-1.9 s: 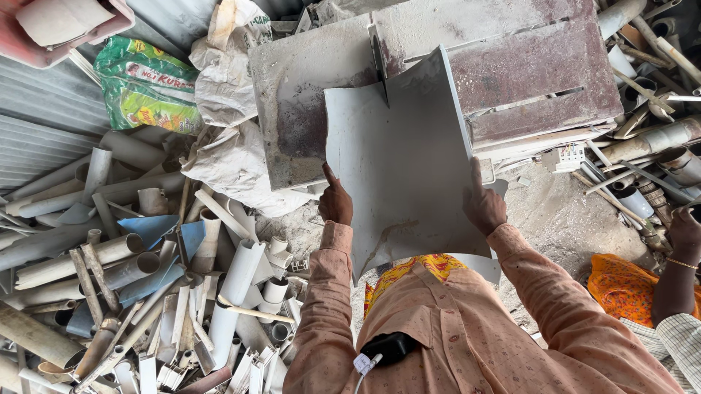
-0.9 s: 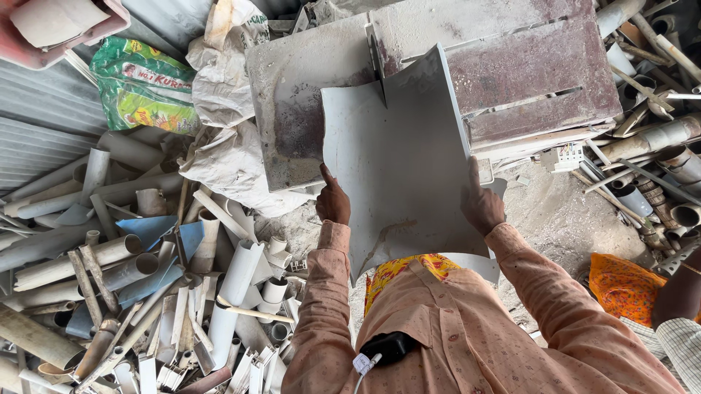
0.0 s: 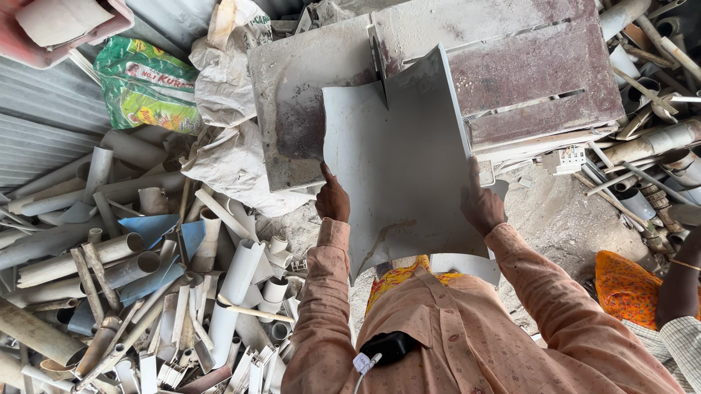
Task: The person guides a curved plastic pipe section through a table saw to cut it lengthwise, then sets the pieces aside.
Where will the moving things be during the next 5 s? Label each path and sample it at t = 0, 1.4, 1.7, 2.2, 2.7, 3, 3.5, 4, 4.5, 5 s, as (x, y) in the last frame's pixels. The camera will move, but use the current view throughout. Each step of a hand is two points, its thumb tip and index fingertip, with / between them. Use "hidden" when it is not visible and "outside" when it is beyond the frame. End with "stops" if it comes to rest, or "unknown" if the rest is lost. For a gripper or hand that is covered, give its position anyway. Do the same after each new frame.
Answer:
left hand: (336, 178)/(319, 163) (333, 174)/(319, 161) (332, 173)/(318, 161) (332, 174)/(317, 160) (331, 171)/(318, 159) (331, 171)/(318, 158) stops

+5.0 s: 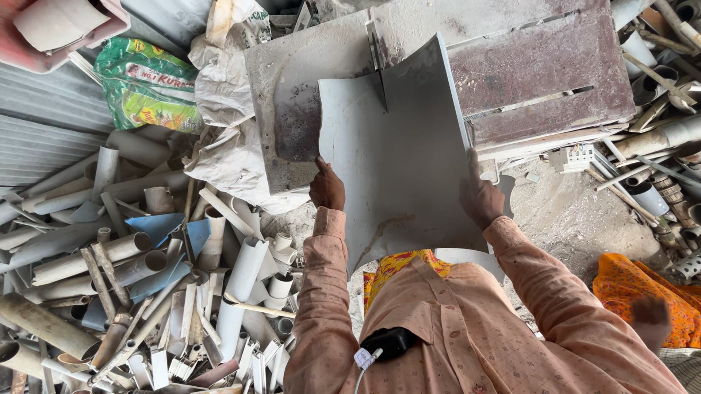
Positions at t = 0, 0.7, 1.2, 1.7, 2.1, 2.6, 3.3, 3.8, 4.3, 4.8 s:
left hand: (328, 164)/(320, 160) (327, 161)/(319, 158) (326, 160)/(319, 158) (326, 160)/(320, 160) (325, 160)/(317, 157) (324, 159)/(318, 158) (324, 157)/(319, 158) (324, 156)/(319, 157) (326, 154)/(320, 153) (350, 237)/(338, 220)
right hand: (463, 179)/(477, 148) (462, 180)/(477, 148) (462, 180)/(476, 148) (461, 180)/(476, 148) (460, 180)/(476, 148) (459, 179)/(475, 147) (459, 178)/(475, 147) (459, 177)/(476, 146) (461, 177)/(475, 144) (468, 198)/(475, 187)

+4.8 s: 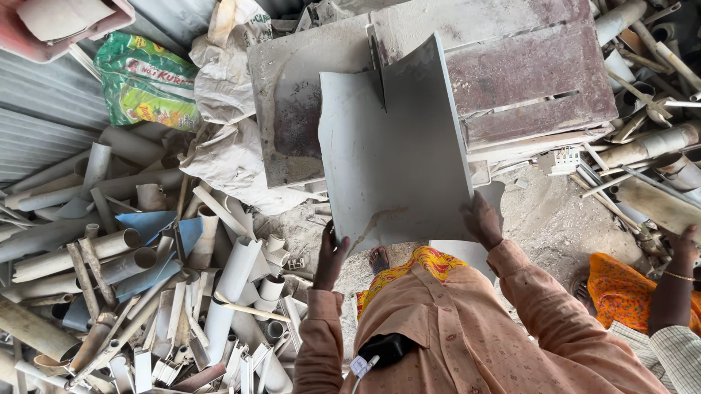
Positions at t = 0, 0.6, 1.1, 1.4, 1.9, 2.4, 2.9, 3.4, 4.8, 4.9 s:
left hand: (347, 235)/(335, 219) (339, 247)/(337, 227) (342, 243)/(358, 236) (344, 242)/(359, 239) (348, 243)/(360, 242) (347, 242)/(360, 238) (344, 239)/(358, 233) stops
right hand: (462, 203)/(470, 193) (466, 204)/(477, 195) (467, 199)/(477, 188) (467, 219)/(479, 199) (473, 216)/(482, 206) (470, 211)/(481, 205) (469, 209)/(480, 205) (469, 208)/(480, 204) stops

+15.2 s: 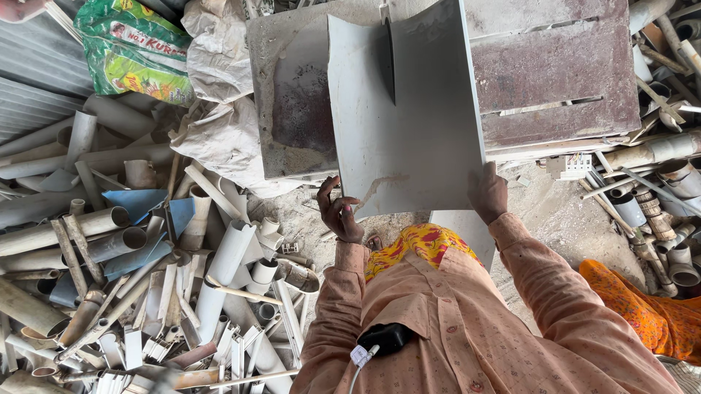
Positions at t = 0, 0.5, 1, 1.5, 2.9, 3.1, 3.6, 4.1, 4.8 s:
left hand: (343, 206)/(358, 204) (344, 204)/(356, 202) (344, 202)/(356, 201) (342, 200)/(355, 200) (343, 194)/(355, 194) (343, 189)/(354, 191) (352, 209)/(344, 183) (339, 190)/(348, 184) (337, 187)/(348, 183)
right hand: (471, 172)/(484, 171) (473, 171)/(483, 172) (471, 170)/(483, 167) (472, 169)/(483, 168) (474, 162)/(485, 162) (472, 159)/(484, 159) (472, 176)/(483, 173) (475, 157)/(485, 157) (473, 155)/(482, 156)

